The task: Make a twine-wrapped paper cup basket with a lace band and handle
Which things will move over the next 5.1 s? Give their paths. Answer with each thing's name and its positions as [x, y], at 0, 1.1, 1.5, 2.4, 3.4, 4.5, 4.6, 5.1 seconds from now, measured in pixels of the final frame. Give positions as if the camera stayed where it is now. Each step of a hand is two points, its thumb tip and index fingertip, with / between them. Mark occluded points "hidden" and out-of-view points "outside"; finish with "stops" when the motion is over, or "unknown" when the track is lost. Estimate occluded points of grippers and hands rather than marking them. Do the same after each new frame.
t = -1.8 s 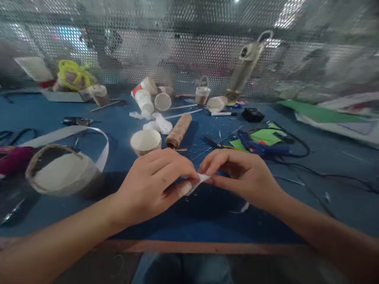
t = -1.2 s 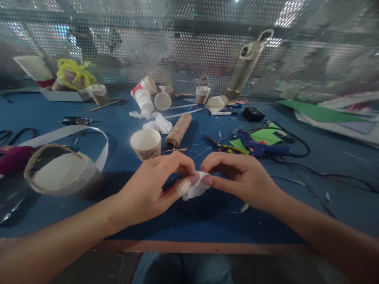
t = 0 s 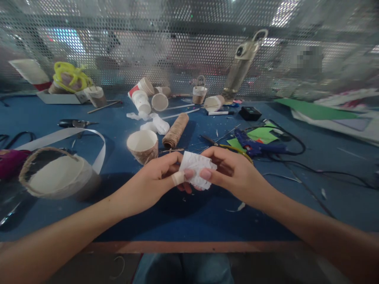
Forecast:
white lace fabric piece: [197, 170] [196, 171] [197, 174] [195, 179] [195, 165] [197, 171] [197, 171] [190, 174]
left hand: [198, 172]/[197, 171] [197, 169]/[203, 173] [197, 175]/[202, 182] [197, 183]/[197, 183] [190, 166]/[189, 164] [187, 167]/[189, 170] [186, 168]/[190, 171] [190, 161]/[195, 178]
right hand: [195, 177]/[200, 169] [203, 170]/[197, 162] [200, 170]/[201, 172] [201, 173]/[201, 175] [198, 171]/[199, 171] [207, 171]/[199, 174] [209, 170]/[199, 175] [199, 177]/[199, 180]

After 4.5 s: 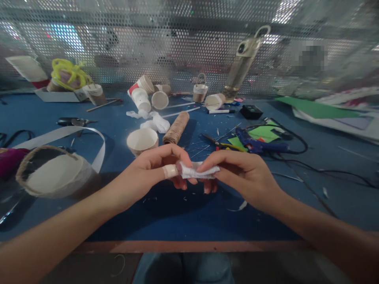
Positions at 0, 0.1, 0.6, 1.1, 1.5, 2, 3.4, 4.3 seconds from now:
white lace fabric piece: [198, 170] [198, 170] [192, 173] [192, 172] [196, 174] [198, 163] [193, 162] [197, 166]
left hand: [188, 166]/[190, 169] [188, 167]/[191, 170] [192, 160]/[197, 177] [186, 160]/[197, 172] [194, 169]/[199, 175] [200, 173]/[199, 173] [188, 179]/[184, 181] [185, 177]/[188, 180]
right hand: [209, 170]/[200, 174] [211, 169]/[201, 174] [201, 176]/[200, 179] [202, 173]/[199, 177] [204, 171]/[200, 170] [198, 176]/[196, 178] [199, 175]/[203, 184] [203, 170]/[202, 177]

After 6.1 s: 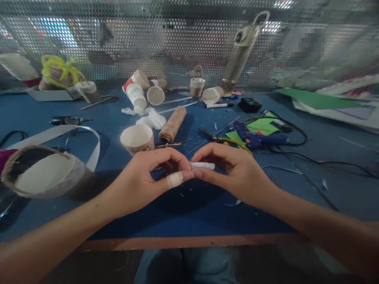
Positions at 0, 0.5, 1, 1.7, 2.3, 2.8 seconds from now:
white lace fabric piece: [201, 166] [200, 169] [195, 163] [193, 165] stops
left hand: [192, 173]/[189, 173] [192, 177]/[186, 182] [181, 155]/[180, 168] [192, 175]/[185, 168] [187, 161]/[183, 166] [191, 175]/[192, 177]
right hand: [190, 174]/[192, 166] [189, 182]/[194, 171] [193, 170]/[195, 162] [192, 167]/[194, 155] stops

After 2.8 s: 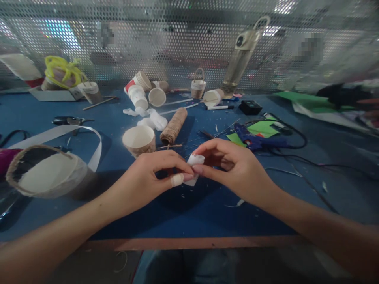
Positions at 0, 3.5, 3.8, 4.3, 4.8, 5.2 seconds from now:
white lace fabric piece: [194, 168] [180, 165] [179, 163] [179, 165] stops
scissors with red and yellow handles: [210, 136] [221, 172] [220, 172] [218, 174] [220, 177] [220, 178]
left hand: [192, 176]/[194, 178] [187, 169]/[192, 167] [186, 166]/[186, 168] [189, 167]/[183, 175] [192, 178]/[186, 185] [190, 180]/[182, 187]
right hand: [192, 171]/[195, 159] [225, 191]/[207, 190] [226, 148]/[195, 203] [224, 149]/[191, 204] [226, 147]/[192, 201] [228, 145]/[195, 203]

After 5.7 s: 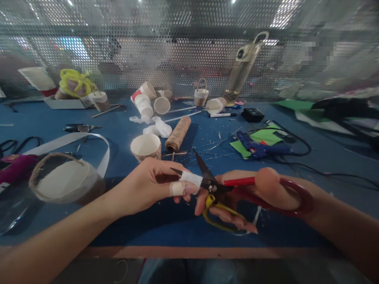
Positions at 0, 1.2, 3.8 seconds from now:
white lace fabric piece: [191, 181] [192, 187] [196, 195]
scissors with red and yellow handles: [230, 192] [231, 198] [231, 208]
left hand: [196, 189]/[197, 196] [201, 194]/[201, 204] [205, 213]/[206, 217]
right hand: [256, 163]/[203, 218] [212, 189]/[195, 208] [197, 212]/[183, 214]

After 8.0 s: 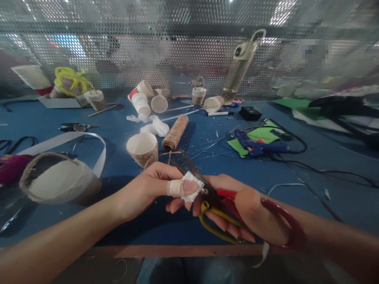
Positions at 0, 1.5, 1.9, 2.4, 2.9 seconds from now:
white lace fabric piece: [191, 189] [190, 180] [194, 173] [201, 161] [191, 174]
scissors with red and yellow handles: [224, 202] [220, 158] [214, 159] stops
left hand: [202, 187]/[192, 212] [184, 184]/[195, 175] [188, 179]/[189, 167] [189, 175]/[188, 168] [184, 170]/[188, 168]
right hand: [215, 191]/[188, 210] [206, 154]/[204, 154] [196, 173]/[198, 168] [201, 155]/[203, 153] [198, 163]/[191, 167]

